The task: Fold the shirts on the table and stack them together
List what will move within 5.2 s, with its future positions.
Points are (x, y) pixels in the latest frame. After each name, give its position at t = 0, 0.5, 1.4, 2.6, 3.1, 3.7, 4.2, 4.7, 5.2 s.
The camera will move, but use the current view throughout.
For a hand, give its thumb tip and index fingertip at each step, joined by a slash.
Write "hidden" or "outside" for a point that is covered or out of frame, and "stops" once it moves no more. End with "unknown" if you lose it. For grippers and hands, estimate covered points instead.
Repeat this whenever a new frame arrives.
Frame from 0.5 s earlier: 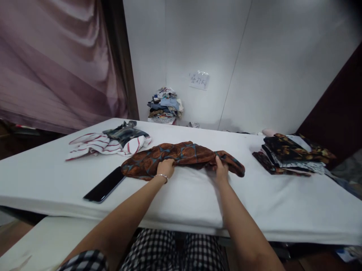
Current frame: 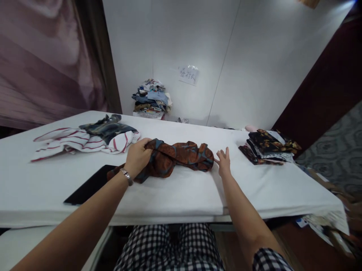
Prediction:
brown and blue patterned shirt: (173, 157) (174, 160) (192, 140) (186, 152) (182, 148) (186, 145) (179, 148) (181, 147) (185, 148)
left hand: (150, 148)/(155, 144) (157, 167)/(160, 168) (160, 108)/(161, 106) (158, 154)/(161, 155) unknown
right hand: (218, 151)/(226, 147) (204, 158)/(206, 155) (261, 126)/(271, 118) (212, 172)/(210, 162) (245, 148)/(244, 147) (231, 138)/(231, 136) (209, 145)/(207, 142) (219, 151)/(217, 153) (235, 152)/(234, 154)

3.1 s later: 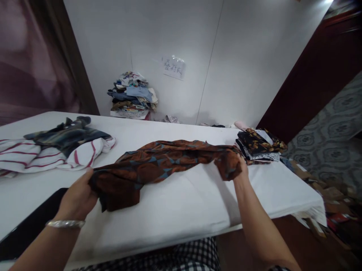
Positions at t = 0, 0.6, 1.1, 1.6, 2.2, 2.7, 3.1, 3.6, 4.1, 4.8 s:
brown and blue patterned shirt: (161, 162) (160, 165) (157, 166) (160, 162) (160, 165) (171, 175) (172, 176) (166, 164) (185, 157) (180, 161)
right hand: (234, 155)/(233, 153) (219, 145)/(219, 142) (196, 151)/(194, 147) (207, 157)/(206, 159) (223, 157)/(223, 159) (224, 162)/(224, 163) (224, 169)/(224, 162) (246, 166)/(246, 162) (237, 154)/(237, 152) (193, 206)/(186, 182)

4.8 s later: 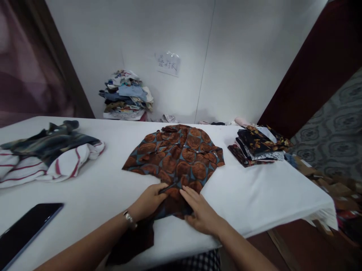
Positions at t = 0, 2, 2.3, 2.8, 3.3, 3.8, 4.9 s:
brown and blue patterned shirt: (174, 166) (164, 175) (169, 163) (167, 164) (164, 165) (157, 167) (167, 164)
right hand: (189, 216)/(180, 190) (261, 179)/(251, 179) unknown

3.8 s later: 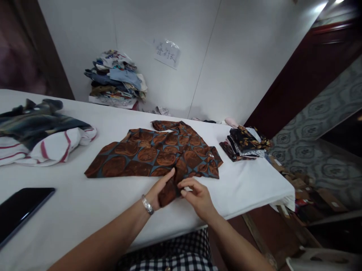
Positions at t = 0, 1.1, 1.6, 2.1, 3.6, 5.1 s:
brown and blue patterned shirt: (161, 154) (168, 153) (165, 154) (167, 153) (178, 170) (171, 171)
left hand: (177, 170)/(185, 178) (148, 155)/(147, 157) (136, 135)/(138, 139) unknown
right hand: (185, 188)/(185, 184) (201, 170)/(199, 165) (207, 167)/(207, 163) (206, 169)/(205, 164) (230, 183)/(222, 174) (183, 179)/(180, 169)

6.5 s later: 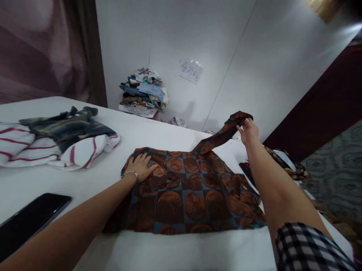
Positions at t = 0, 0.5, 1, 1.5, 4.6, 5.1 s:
brown and blue patterned shirt: (184, 192) (190, 193) (193, 194) (192, 209) (172, 200) (176, 197)
left hand: (156, 165)/(150, 157) (158, 151)/(159, 147) (154, 149)/(153, 149) (149, 179)/(150, 181) unknown
right hand: (245, 119)/(245, 118) (268, 124)/(268, 120) (315, 137)/(316, 126) outside (219, 178)/(218, 170) (214, 185)/(214, 176)

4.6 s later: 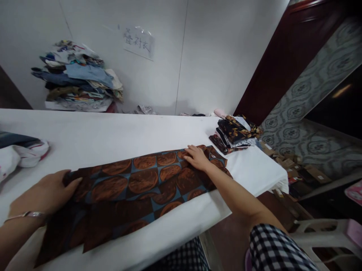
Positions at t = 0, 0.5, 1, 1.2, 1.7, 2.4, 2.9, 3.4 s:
brown and blue patterned shirt: (141, 192) (145, 188) (160, 184) (166, 184) (175, 181) (186, 177) (186, 178) (138, 194)
right hand: (187, 156)/(186, 150) (182, 165)/(183, 156) (167, 168)/(168, 155) (153, 182)/(153, 169) (152, 185)/(152, 174) (176, 157)/(176, 150) (179, 157)/(178, 150) (146, 178)/(139, 172)

